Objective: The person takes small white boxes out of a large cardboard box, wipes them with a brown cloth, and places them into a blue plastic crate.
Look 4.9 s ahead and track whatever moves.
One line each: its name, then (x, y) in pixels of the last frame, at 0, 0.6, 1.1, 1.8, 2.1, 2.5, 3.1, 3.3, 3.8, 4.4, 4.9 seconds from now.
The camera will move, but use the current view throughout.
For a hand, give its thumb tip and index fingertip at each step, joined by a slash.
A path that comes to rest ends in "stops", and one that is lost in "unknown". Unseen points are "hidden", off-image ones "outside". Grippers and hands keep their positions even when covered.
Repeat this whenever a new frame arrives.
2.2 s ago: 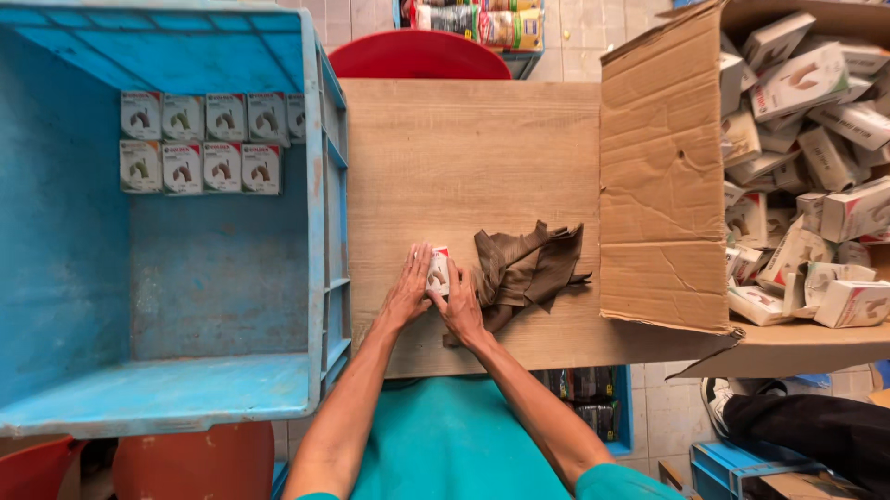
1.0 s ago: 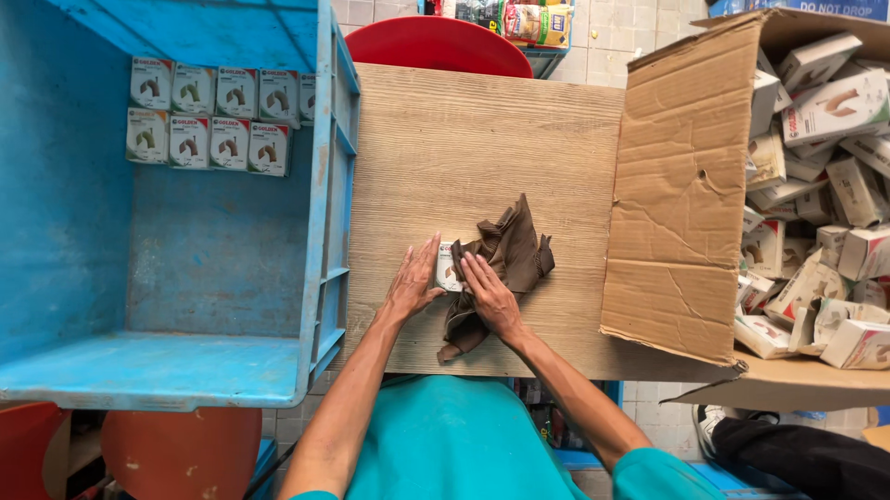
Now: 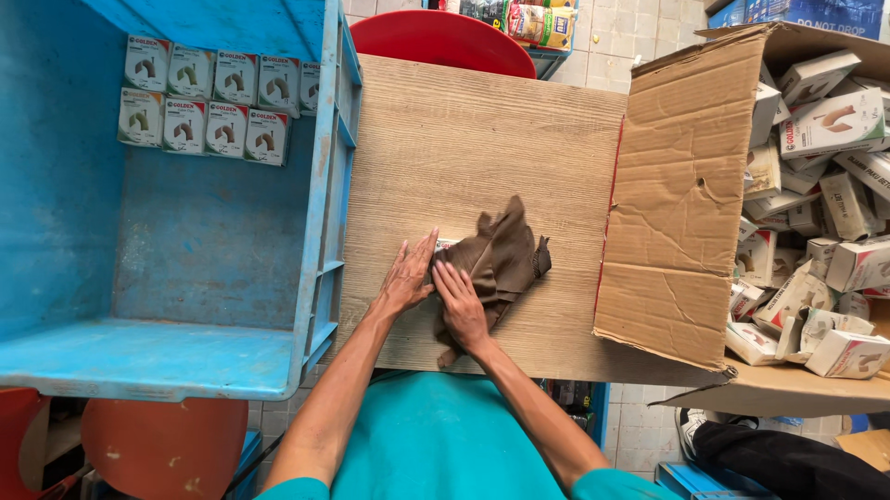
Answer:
small white box: (444, 250) (451, 264) (465, 265) (456, 265) (445, 267) (449, 257) (438, 265) (442, 270) (440, 261) (442, 273) (454, 268)
brown cloth: (495, 269) (519, 264) (532, 258) (520, 264) (498, 257) (497, 263) (530, 267) (507, 267) (493, 270) (503, 267) (522, 273)
left hand: (434, 291)/(437, 228) (438, 294)/(443, 232) (467, 299)/(474, 240) (456, 296)/(456, 237) (455, 295)/(452, 238) (453, 296)/(452, 238) (433, 295)/(428, 239) (446, 294)/(442, 243) (441, 297)/(443, 243) (443, 298)/(442, 244) (450, 304)/(449, 240)
right hand: (446, 294)/(431, 270) (505, 291)/(490, 269) (495, 286)/(488, 264) (501, 266)/(502, 261) (452, 270)/(452, 249) (448, 279)/(447, 256) (519, 264)/(522, 248) (454, 266)/(455, 247) (451, 296)/(441, 282) (463, 276)/(453, 258) (511, 276)/(514, 262)

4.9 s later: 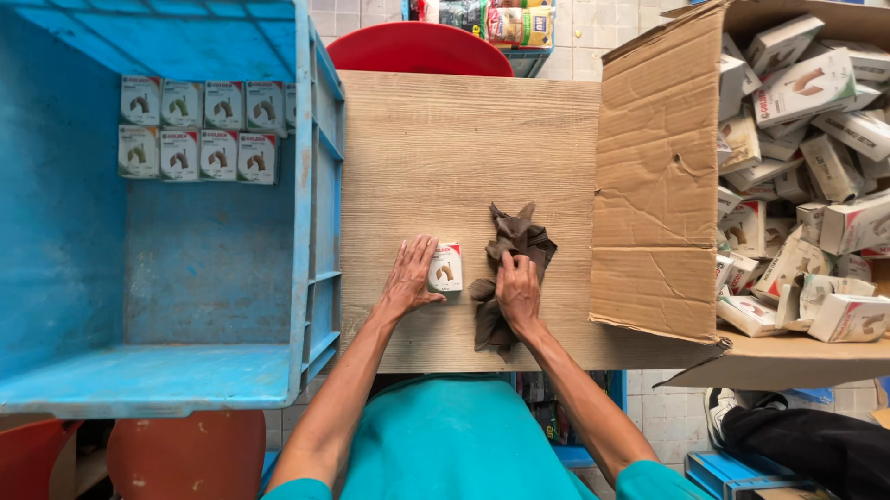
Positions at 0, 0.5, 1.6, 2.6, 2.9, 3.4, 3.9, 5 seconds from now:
small white box: (445, 267) (454, 271) (453, 270) (169, 152) (211, 137) (276, 152) (269, 140) hidden
left hand: (445, 302)/(438, 239) (455, 300)/(454, 242) (447, 300)/(452, 241) (202, 203)/(130, 95) (217, 173)/(189, 86) (267, 185)/(256, 136) (265, 175)/(254, 137) (614, 238)/(646, 209)
right hand: (503, 269)/(503, 255) (480, 264)/(472, 252) (460, 294)/(473, 246) (241, 196)/(229, 108) (253, 176)/(262, 112) (294, 183)/(298, 162) (293, 172)/(285, 138) (646, 260)/(685, 223)

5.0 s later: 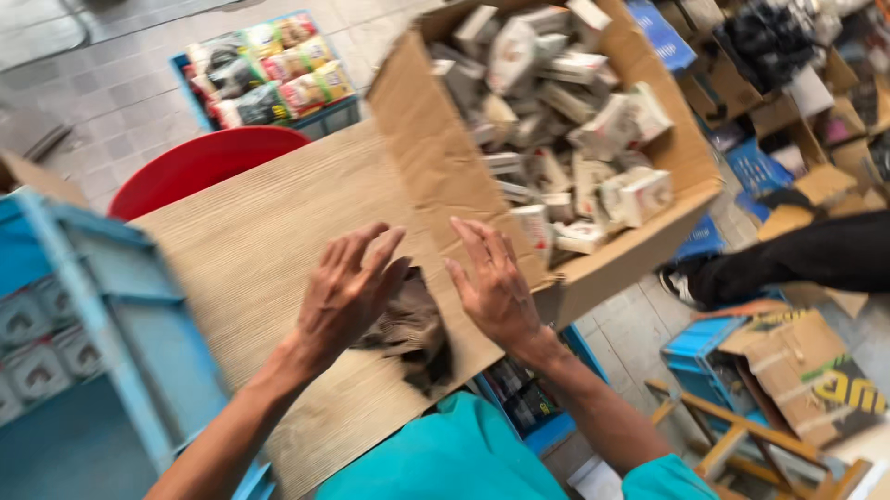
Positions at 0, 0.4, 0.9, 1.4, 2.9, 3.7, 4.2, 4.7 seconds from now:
small white box: (606, 128) (606, 128) (606, 128) (617, 132) (325, 337) (325, 340) (323, 341) (312, 345)
left hand: (403, 263)/(405, 231) (596, 190)/(609, 163) (588, 153)/(645, 81) (588, 152)/(637, 97) (317, 366)/(307, 331) (319, 370)/(308, 332) (316, 369)/(305, 330) (338, 370)/(276, 330)
right hand: (448, 262)/(453, 219) (615, 199)/(634, 165) (590, 154)/(626, 106) (632, 160)/(640, 96) (326, 344)/(337, 329) (332, 338)/(339, 326) (335, 336)/(338, 330) (342, 359)/(336, 332)

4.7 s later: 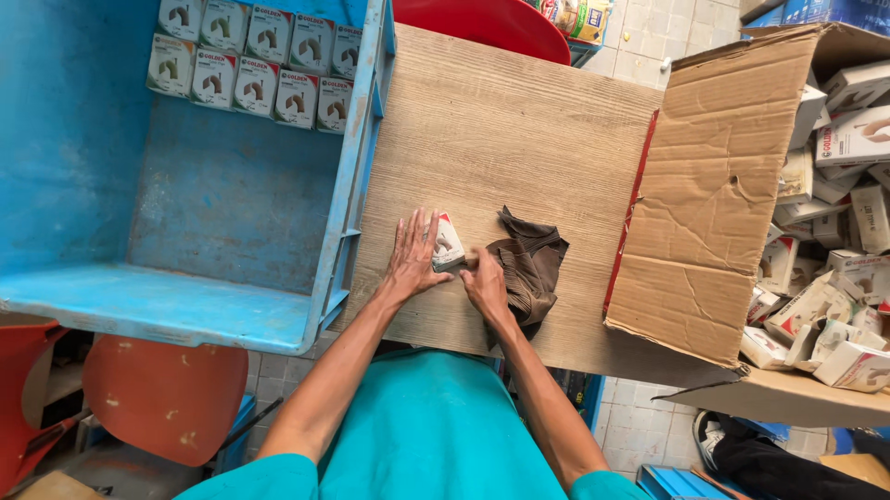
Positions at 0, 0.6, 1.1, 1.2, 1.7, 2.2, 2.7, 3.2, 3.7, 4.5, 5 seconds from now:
small white box: (446, 243) (448, 246) (442, 246) (436, 245) (444, 246) (453, 246) (456, 245) (462, 241) (464, 246) (467, 251) (460, 246)
brown cloth: (528, 267) (516, 270) (488, 259) (481, 257) (476, 262) (518, 272) (510, 278) (542, 285) (540, 288) (508, 271) (509, 283)
left hand: (451, 279)/(437, 210) (442, 272)/(438, 218) (439, 274)/(440, 223) (437, 272)/(439, 226) (433, 266)/(439, 219) (440, 281)/(441, 217) (446, 271)/(447, 218) (487, 261)/(460, 213) (470, 252)/(455, 212) (474, 267)/(473, 219) (450, 268)/(453, 218)
right hand: (461, 273)/(471, 248) (517, 255)/(522, 245) (461, 252)/(451, 235) (448, 249)/(440, 229) (438, 272)/(435, 263) (504, 259)/(503, 244) (475, 256)/(473, 247) (523, 270)/(522, 257) (474, 259)/(467, 240) (485, 250)/(485, 223) (515, 275)/(510, 254)

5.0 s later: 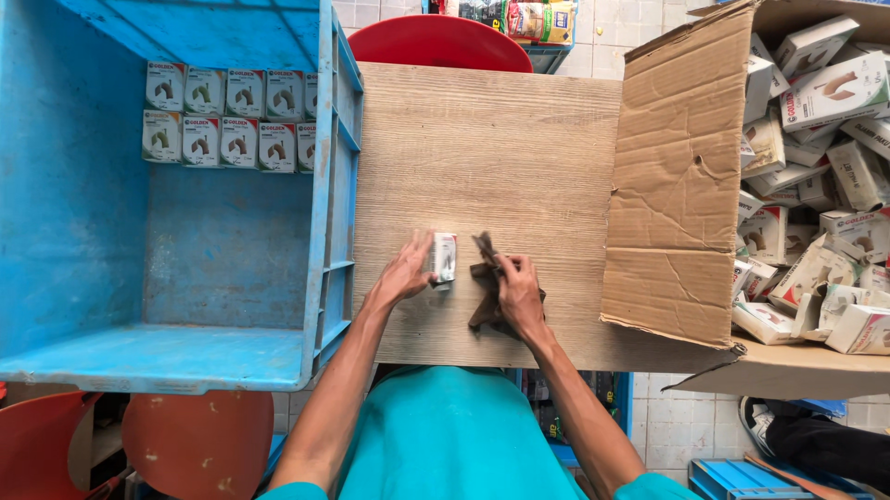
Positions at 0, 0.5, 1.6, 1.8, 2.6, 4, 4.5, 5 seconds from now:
brown cloth: (498, 287) (488, 279) (532, 283) stops
left hand: (437, 281)/(434, 232) (426, 287)/(426, 234) (429, 270)/(457, 240) (448, 289)/(438, 253) (458, 284)/(438, 254) stops
right hand: (503, 279)/(495, 260) (440, 278)/(426, 259) (489, 280)/(483, 258) (465, 267)/(472, 254) (462, 257)/(462, 246) (465, 265)/(462, 252) (467, 258)/(464, 250) (460, 272)/(460, 258)

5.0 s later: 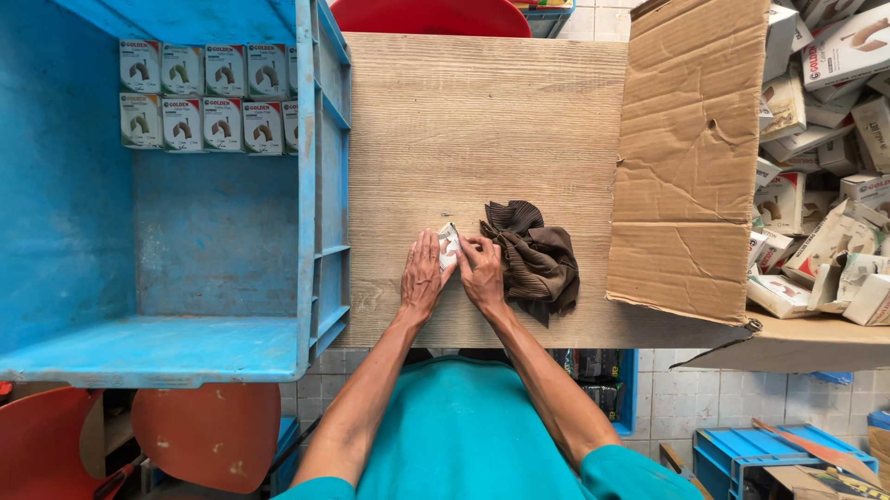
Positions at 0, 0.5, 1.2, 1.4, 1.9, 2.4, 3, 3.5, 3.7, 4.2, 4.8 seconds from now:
small white box: (448, 246) (447, 246) (449, 245) (449, 243) (442, 251) (442, 266) (439, 261) (447, 259) (450, 258) (447, 242) (456, 249)
brown cloth: (533, 260) (533, 260) (533, 260) (533, 260) (537, 262) (490, 260) (503, 266) (493, 269) (522, 272) (513, 273) (550, 274)
left hand: (458, 262)/(436, 233) (457, 263)/(437, 234) (460, 262)/(442, 229) (459, 261)/(442, 229) (452, 272)/(425, 241) (445, 284)/(439, 247) (443, 286)/(435, 231) (441, 280)/(436, 231) (438, 287)/(436, 226) (448, 264)/(438, 246) (460, 271)/(432, 233)
right hand: (459, 251)/(458, 237) (457, 248)/(457, 238) (456, 240)/(458, 231) (460, 244)/(456, 235) (488, 245)/(498, 221) (463, 260)/(450, 230) (466, 267)/(458, 245) (447, 274)/(434, 258) (497, 276)/(487, 256) (467, 269)/(459, 245) (522, 256)/(527, 230)

